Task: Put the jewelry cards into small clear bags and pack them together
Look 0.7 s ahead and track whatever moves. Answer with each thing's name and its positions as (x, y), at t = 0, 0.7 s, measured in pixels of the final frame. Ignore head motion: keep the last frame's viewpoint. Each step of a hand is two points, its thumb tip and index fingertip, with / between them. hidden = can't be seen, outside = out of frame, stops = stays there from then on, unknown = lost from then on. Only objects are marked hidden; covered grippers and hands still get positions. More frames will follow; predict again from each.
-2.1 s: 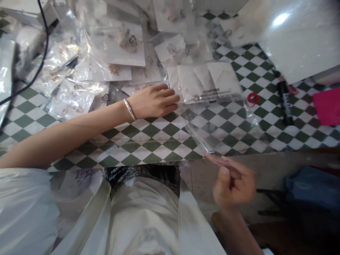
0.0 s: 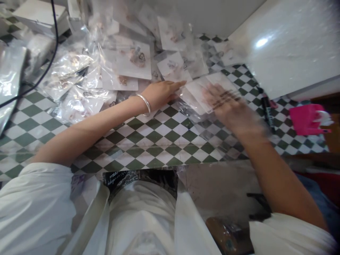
large clear plastic bag with printed warning: (219, 106) (183, 75)
bunch of bagged white jewelry cards: (208, 94) (227, 124)
left hand: (174, 94)/(184, 81) (159, 76)/(168, 70)
right hand: (210, 102)/(199, 91) (224, 136)/(220, 127)

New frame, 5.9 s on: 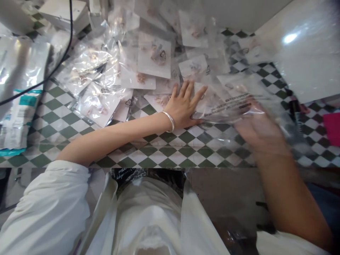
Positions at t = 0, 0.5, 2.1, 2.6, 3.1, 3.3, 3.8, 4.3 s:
large clear plastic bag with printed warning: (239, 110) (236, 114) (231, 110) (229, 106) (226, 108) (226, 109) (229, 110) (232, 112)
bunch of bagged white jewelry cards: (227, 100) (225, 101) (223, 93) (223, 91) (221, 93) (220, 94) (225, 94) (228, 95)
left hand: (200, 120)/(204, 86) (206, 121)/(210, 90) (182, 90)/(194, 80) (183, 88)/(194, 77) (190, 88)/(198, 75) (190, 92)/(197, 77) (191, 94)/(198, 77) (208, 105)/(220, 91)

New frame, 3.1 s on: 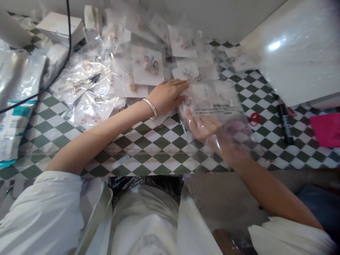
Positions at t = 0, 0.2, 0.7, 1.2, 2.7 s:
large clear plastic bag with printed warning: (215, 113) (215, 114) (218, 115) (221, 117) (215, 119)
bunch of bagged white jewelry cards: (209, 99) (209, 100) (213, 100) (217, 101) (211, 95)
left hand: (181, 95)/(187, 83) (181, 99)/(187, 85) (182, 100)/(188, 85) (198, 111)/(209, 97) (220, 133)/(230, 118)
right hand: (191, 116)/(184, 114) (193, 116)/(188, 111) (201, 125)/(204, 113) (222, 127)/(228, 111) (193, 172)/(184, 165)

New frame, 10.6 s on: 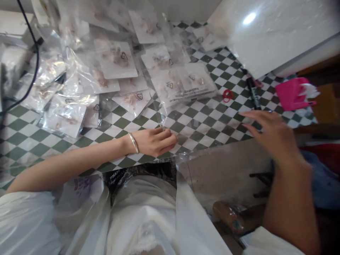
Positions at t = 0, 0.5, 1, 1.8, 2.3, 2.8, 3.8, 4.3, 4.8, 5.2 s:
large clear plastic bag with printed warning: (192, 105) (193, 102) (199, 109) (203, 100) (198, 116) (199, 110) (189, 106) stops
bunch of bagged white jewelry cards: (184, 83) (184, 83) (184, 83) (186, 93) (186, 100) (189, 103) (186, 106) stops
left hand: (173, 143)/(173, 139) (172, 124)/(179, 124) (171, 139)/(175, 140) (177, 135)/(169, 115) (163, 134)/(164, 137) (171, 131)/(162, 135) (162, 107)/(154, 115) (161, 109)/(153, 116) (174, 113)/(179, 106) (178, 111)/(174, 90)
right hand: (248, 125)/(243, 117) (229, 118)/(224, 115) (260, 119)/(245, 121) (280, 89)/(253, 96) (272, 133)/(253, 133) (289, 98)/(254, 103) (216, 83)/(212, 90) (211, 88)/(215, 89) (215, 80)/(214, 69) (195, 95)/(188, 82)

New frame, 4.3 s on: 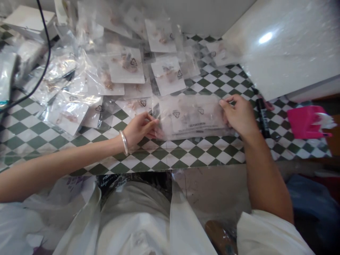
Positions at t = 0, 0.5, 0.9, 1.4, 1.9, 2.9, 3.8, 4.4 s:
large clear plastic bag with printed warning: (191, 118) (193, 117) (192, 117) (198, 117) (191, 116) (187, 114) (216, 132) hidden
bunch of bagged white jewelry cards: (190, 116) (192, 116) (191, 116) (196, 115) (190, 114) (185, 117) (211, 134) hidden
single jewelry card in a small clear bag: (222, 52) (222, 52) (222, 52) (222, 52) (222, 52) (222, 52) (220, 59) (219, 62)
left hand: (162, 118)/(154, 124) (175, 125)/(182, 118) (180, 123)/(179, 100) (183, 118)/(185, 94) (168, 140)/(180, 127) (167, 94)/(162, 75) (235, 39)/(234, 54) (210, 92)/(212, 85)
right hand: (219, 103)/(222, 104) (223, 97)/(223, 85) (200, 108)/(195, 94) (226, 111)/(223, 89) (200, 124)/(190, 113) (196, 110)/(203, 108) (249, 133)/(257, 133) unknown

